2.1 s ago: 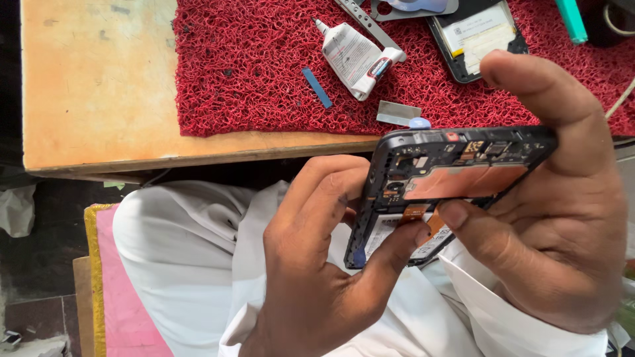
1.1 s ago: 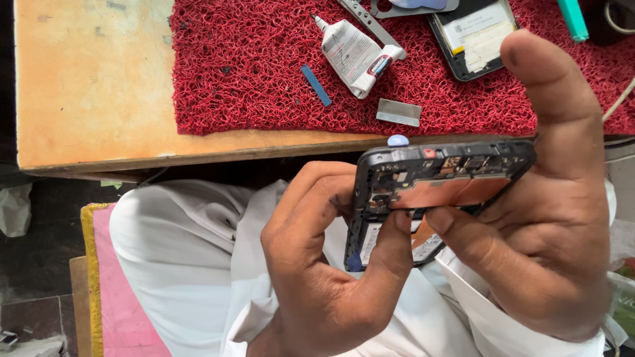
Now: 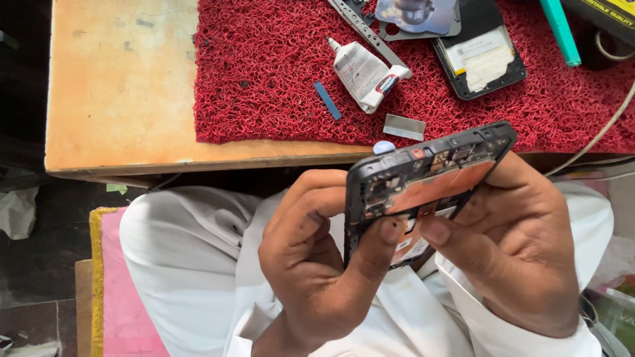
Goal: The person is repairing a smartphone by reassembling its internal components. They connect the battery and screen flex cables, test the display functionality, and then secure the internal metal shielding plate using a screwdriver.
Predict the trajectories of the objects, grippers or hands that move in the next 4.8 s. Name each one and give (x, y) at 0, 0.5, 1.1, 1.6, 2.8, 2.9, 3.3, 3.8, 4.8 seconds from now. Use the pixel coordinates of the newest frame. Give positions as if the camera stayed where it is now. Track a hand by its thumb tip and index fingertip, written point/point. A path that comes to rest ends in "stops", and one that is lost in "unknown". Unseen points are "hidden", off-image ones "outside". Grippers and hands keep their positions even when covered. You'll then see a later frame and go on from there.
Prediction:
black smartphone with open back: (425, 192) (440, 198) (441, 207) (444, 214) (452, 226) (452, 224) (452, 218) (454, 215) (407, 219)
left hand: (397, 226)/(378, 204) (413, 230)/(389, 214) (407, 243)/(375, 218) (410, 248)/(378, 222) (417, 251)/(382, 228) (418, 253)/(384, 227) (420, 253)/(385, 219) (422, 246)/(394, 218) (371, 249)/(350, 222)
right hand: (434, 230)/(430, 183) (444, 227)/(446, 197) (437, 239)/(437, 215) (447, 236)/(455, 114) (453, 240)/(463, 136) (456, 237)/(463, 136) (454, 240)/(474, 149) (453, 240)/(482, 124) (388, 254)/(442, 123)

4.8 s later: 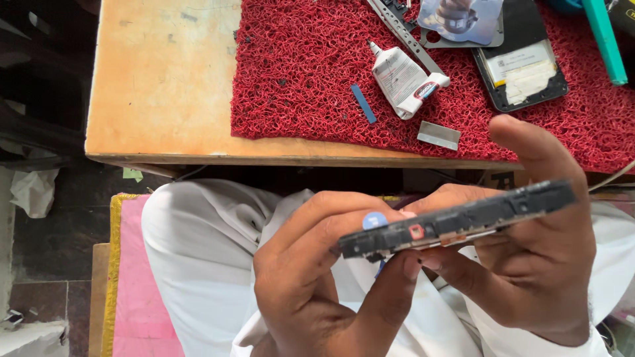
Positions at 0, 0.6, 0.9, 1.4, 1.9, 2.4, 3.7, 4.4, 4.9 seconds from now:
black smartphone with open back: (454, 222) (488, 246) (504, 270) (478, 234) (428, 197) (426, 206) (457, 205) (388, 205) (388, 205)
left hand: (417, 250)/(399, 221) (439, 269)/(416, 237) (445, 283)/(430, 246) (432, 257)/(400, 229) (408, 242)/(387, 206) (401, 241)/(389, 221) (433, 227)/(421, 212) (403, 225)/(378, 213) (398, 222)/(357, 173)
right hand: (426, 257)/(494, 126) (450, 265)/(530, 125) (527, 278)/(537, 123) (438, 254)/(520, 109) (419, 241)/(511, 78) (426, 250)/(522, 97) (466, 219)/(536, 104) (414, 246)/(506, 130) (414, 249)/(492, 128)

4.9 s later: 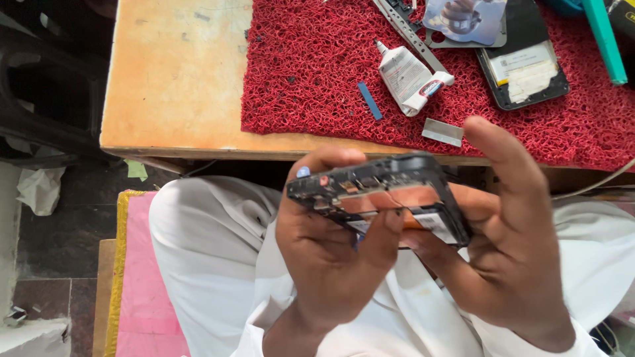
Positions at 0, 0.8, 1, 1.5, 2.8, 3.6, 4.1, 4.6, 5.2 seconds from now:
black smartphone with open back: (387, 200) (336, 169) (337, 172) (312, 170) (335, 167) (339, 164) (319, 172) (333, 165) (327, 178)
left hand: (396, 215)/(358, 169) (312, 165)/(288, 134) (322, 171)/(280, 111) (290, 147)/(263, 115) (315, 152)/(303, 143) (322, 153)/(309, 134) (303, 139)/(292, 122) (292, 156)/(276, 108) (274, 232)/(322, 104)
right hand: (411, 244)/(484, 129) (396, 246)/(412, 134) (400, 241)/(423, 128) (392, 241)/(377, 135) (374, 206)/(370, 172) (362, 201)/(366, 170) (387, 220)/(364, 144) (400, 210)/(403, 116) (417, 223)/(388, 130)

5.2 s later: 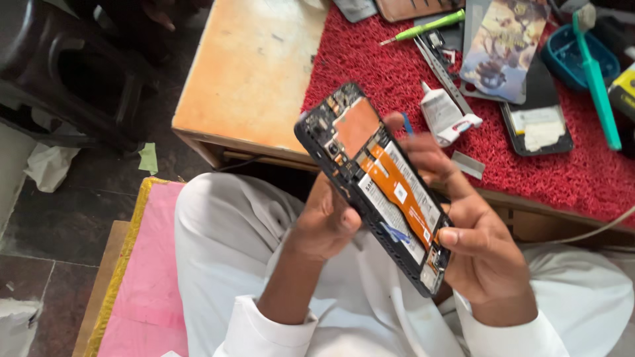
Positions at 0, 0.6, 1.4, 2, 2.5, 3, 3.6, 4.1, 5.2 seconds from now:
black smartphone with open back: (377, 186) (421, 208) (420, 208) (417, 174) (423, 174) (439, 179) (438, 177) (434, 173) (429, 207)
left hand: (352, 216)/(383, 126) (420, 235)/(431, 152) (437, 245)/(435, 178) (449, 197)/(416, 154) (455, 206)/(426, 163) (401, 173)/(411, 143) (394, 167)/(408, 136) (422, 187)/(407, 137) (402, 210)/(403, 147)
right hand: (449, 235)/(422, 158) (458, 234)/(446, 82) (460, 236)/(435, 83) (435, 265)/(433, 183) (450, 264)/(448, 180) (477, 205)/(427, 186) (464, 216)/(424, 185) (449, 241)/(438, 185) (477, 265)/(435, 216)

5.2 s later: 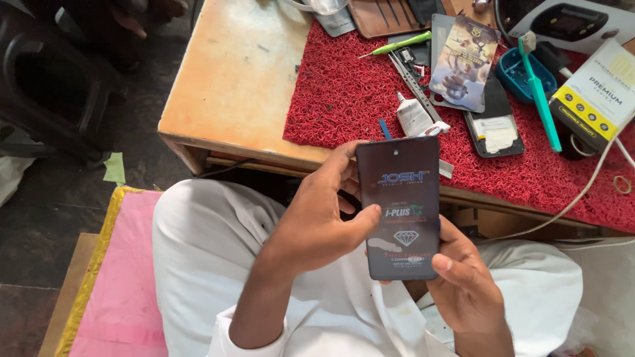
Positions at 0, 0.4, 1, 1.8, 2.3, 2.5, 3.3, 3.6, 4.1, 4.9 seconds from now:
black smartphone with open back: (400, 208) (398, 211) (417, 178) (388, 162) (398, 170) (397, 176) (391, 173) (388, 169) stops
left hand: (377, 210)/(376, 153) (368, 148)/(369, 163) (348, 167)/(410, 159) (335, 151)/(409, 150) (347, 158)/(415, 156) (347, 163)/(413, 163) (345, 157)/(409, 152) (338, 157)/(405, 153) (337, 157)/(402, 147) (341, 162)/(399, 156)
right hand: (442, 260)/(405, 218) (434, 260)/(399, 219) (472, 221)/(415, 191) (418, 272)/(420, 240) (428, 190)/(448, 122) (412, 189)/(427, 124) (426, 257)/(413, 207) (384, 273)/(380, 213) (435, 243)/(443, 194) (381, 262)/(380, 209)

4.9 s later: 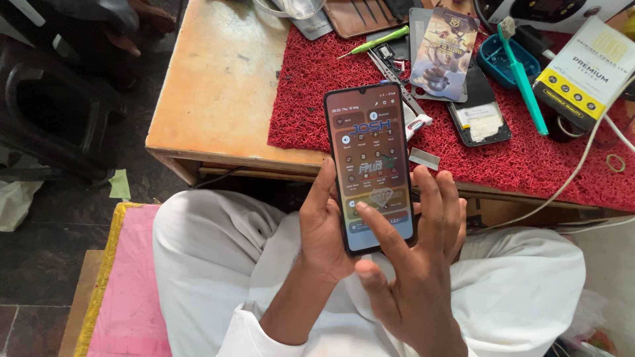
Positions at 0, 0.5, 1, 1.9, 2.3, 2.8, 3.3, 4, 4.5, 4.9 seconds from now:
right hand: (363, 262)/(363, 210) (426, 243)/(427, 198) (358, 269)/(358, 216) (352, 266)/(360, 216) (421, 237)/(433, 198) (343, 282)/(354, 220) (432, 237)/(443, 195) (350, 270)/(356, 216) (377, 249)/(386, 204) (381, 247)/(392, 202)

